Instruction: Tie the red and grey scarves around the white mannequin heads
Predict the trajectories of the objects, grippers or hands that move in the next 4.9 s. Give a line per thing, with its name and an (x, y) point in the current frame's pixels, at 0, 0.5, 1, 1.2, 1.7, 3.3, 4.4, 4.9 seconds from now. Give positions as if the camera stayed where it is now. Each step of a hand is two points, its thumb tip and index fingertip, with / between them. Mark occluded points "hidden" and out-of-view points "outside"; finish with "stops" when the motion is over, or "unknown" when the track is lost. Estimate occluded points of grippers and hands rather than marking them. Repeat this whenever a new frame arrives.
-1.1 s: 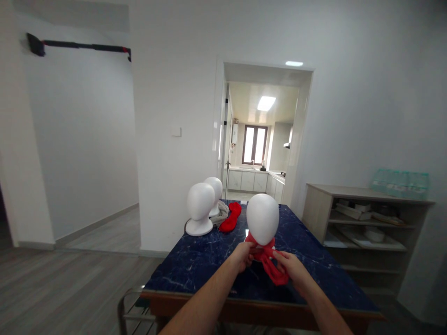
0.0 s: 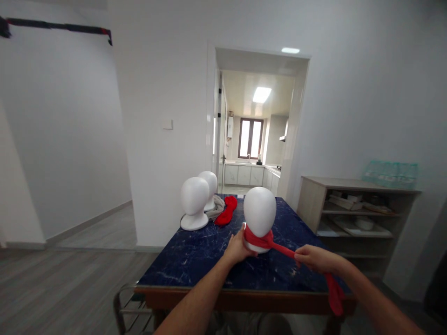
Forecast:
white mannequin head: (259, 216) (259, 216) (260, 217) (261, 214) (313, 197) (279, 191) stops
white mannequin head: (194, 201) (194, 201) (194, 201) (194, 201) (194, 201) (194, 201) (199, 199) (251, 216)
light red scarf: (276, 247) (270, 240) (284, 249) (282, 246) (310, 218) (282, 206) stops
left hand: (257, 258)/(247, 223) (257, 258)/(247, 225) (256, 257)/(248, 226) (256, 255)/(250, 226) (259, 255)/(257, 242) (253, 246)/(254, 238) (207, 216)/(197, 211) (257, 236)/(243, 219)
right hand: (292, 258)/(300, 268) (287, 238)/(285, 242) (253, 236)/(264, 224) (253, 232)/(265, 224) (306, 213)/(321, 207) (271, 241)/(274, 234) stops

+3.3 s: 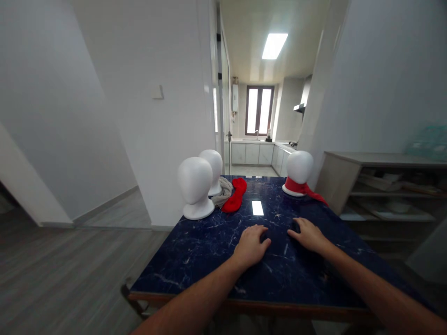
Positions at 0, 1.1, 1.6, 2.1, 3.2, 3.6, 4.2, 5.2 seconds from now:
white mannequin head: (196, 185) (199, 185) (267, 205) (263, 207) (271, 210) stops
bright red scarf: (236, 195) (236, 195) (236, 195) (236, 195) (224, 219) (227, 252) (247, 274) (288, 160)
left hand: (269, 240)/(270, 229) (211, 204)/(200, 197) (274, 228)/(256, 207) (250, 248)/(244, 224) (214, 198)/(217, 202) (222, 207)/(222, 212) (291, 188)/(275, 202) (233, 132)/(232, 136)
right hand: (289, 230)/(292, 221) (288, 229)/(290, 224) (287, 230)/(291, 223) (288, 230)/(291, 224) (294, 229)/(295, 223) (274, 263)/(267, 253) (234, 305)/(229, 268) (313, 167)/(319, 171)

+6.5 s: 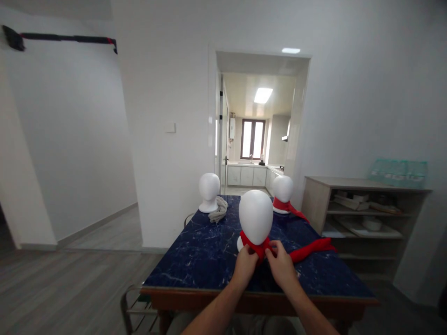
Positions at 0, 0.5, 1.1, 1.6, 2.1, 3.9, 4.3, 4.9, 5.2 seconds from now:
white mannequin head: (256, 220) (256, 220) (256, 220) (256, 220) (256, 220) (312, 217) (302, 203) (295, 205) (295, 204)
bright red scarf: (263, 249) (261, 249) (259, 254) (262, 259) (268, 256) (309, 239) (295, 220) stops
left hand: (264, 253)/(262, 248) (262, 256)/(262, 244) (256, 248)/(248, 244) (256, 248)/(247, 243) (243, 252)/(244, 233) (246, 258)/(251, 242) (246, 259)/(251, 246) (247, 256)/(250, 246) (248, 250)/(248, 243)
right hand: (266, 249)/(266, 246) (260, 254)/(259, 247) (271, 258)/(260, 253) (264, 266)/(261, 266) (274, 251)/(275, 257) (305, 232)/(314, 228) (295, 217)/(302, 212) (293, 224)/(304, 219) (288, 230)/(296, 235)

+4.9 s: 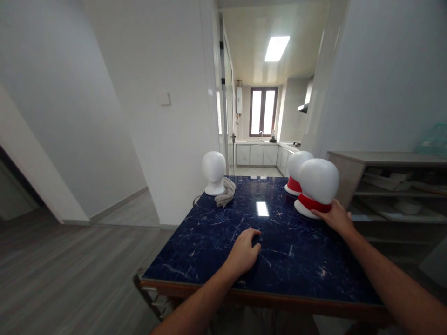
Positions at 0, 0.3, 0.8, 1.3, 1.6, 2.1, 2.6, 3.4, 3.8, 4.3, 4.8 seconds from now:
white mannequin head: (214, 171) (214, 171) (214, 171) (214, 169) (206, 164) (261, 200) (263, 204) stops
grey scarf: (226, 193) (226, 193) (226, 193) (226, 193) (226, 193) (226, 193) (226, 193) (227, 192) (210, 212) (206, 235) (210, 232)
left hand: (257, 245)/(261, 233) (258, 238)/(259, 230) (213, 195)/(202, 190) (219, 184)/(209, 180) (213, 181)/(202, 178) (265, 222)/(250, 206) (253, 232)/(239, 210) (225, 202)/(225, 201) (204, 192)/(205, 194) (195, 235)/(191, 244) (217, 236)/(212, 234)
right hand: (312, 208)/(326, 202) (307, 216)/(316, 222) (285, 226)/(291, 232) (284, 225)/(290, 231) (284, 225)/(290, 230) (286, 224)/(291, 228) (286, 224)/(290, 228) (285, 225)/(290, 230) (288, 224)/(291, 230) (289, 228)/(292, 232) (290, 228)/(293, 232)

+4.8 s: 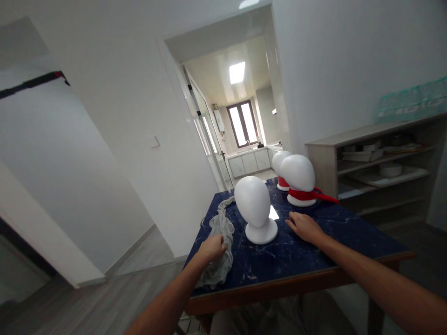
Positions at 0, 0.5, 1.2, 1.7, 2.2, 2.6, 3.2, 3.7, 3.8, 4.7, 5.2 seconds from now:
grey scarf: (220, 246) (219, 248) (221, 250) (220, 256) (199, 222) (202, 231) (252, 272) (276, 247) (274, 242) (241, 250) (245, 239)
left hand: (227, 247)/(223, 247) (213, 254)/(213, 240) (210, 255)/(209, 256) (219, 231)/(215, 235) (172, 184)/(176, 186) (184, 182)/(190, 184) (239, 248)/(242, 245) (216, 242)/(218, 246) (212, 234)/(214, 238) (217, 214)/(217, 217) (218, 234)/(218, 212)
right hand: (287, 220)/(291, 223) (287, 220)/(291, 223) (286, 221)/(291, 224) (287, 220)/(291, 223) (286, 221)/(290, 223) (297, 205)/(300, 212) (252, 245)/(251, 246) (301, 221)/(303, 226) (305, 215)/(306, 221) (262, 253)/(260, 249) (262, 211)/(263, 211)

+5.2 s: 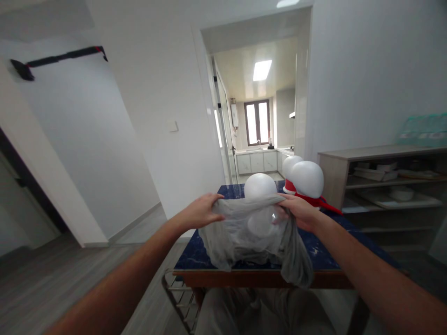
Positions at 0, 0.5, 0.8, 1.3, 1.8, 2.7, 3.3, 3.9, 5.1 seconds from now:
grey scarf: (251, 226) (257, 239) (251, 214) (252, 153) (265, 111) (254, 204) (253, 183) (285, 167) (287, 235)
left hand: (228, 218)/(229, 200) (252, 207)/(254, 209) (241, 207)/(244, 202) (216, 150)/(222, 150) (186, 151)/(186, 148) (271, 153)/(267, 150) (240, 68)/(256, 69) (190, 81)/(211, 82) (217, 204)/(225, 198)
right hand: (271, 204)/(272, 205) (261, 231)/(256, 227) (271, 223)/(271, 228) (295, 185)/(288, 180) (335, 102)/(340, 107) (274, 154)/(266, 139) (255, 228)/(226, 216) (300, 194)/(294, 192) (274, 206)/(283, 208)

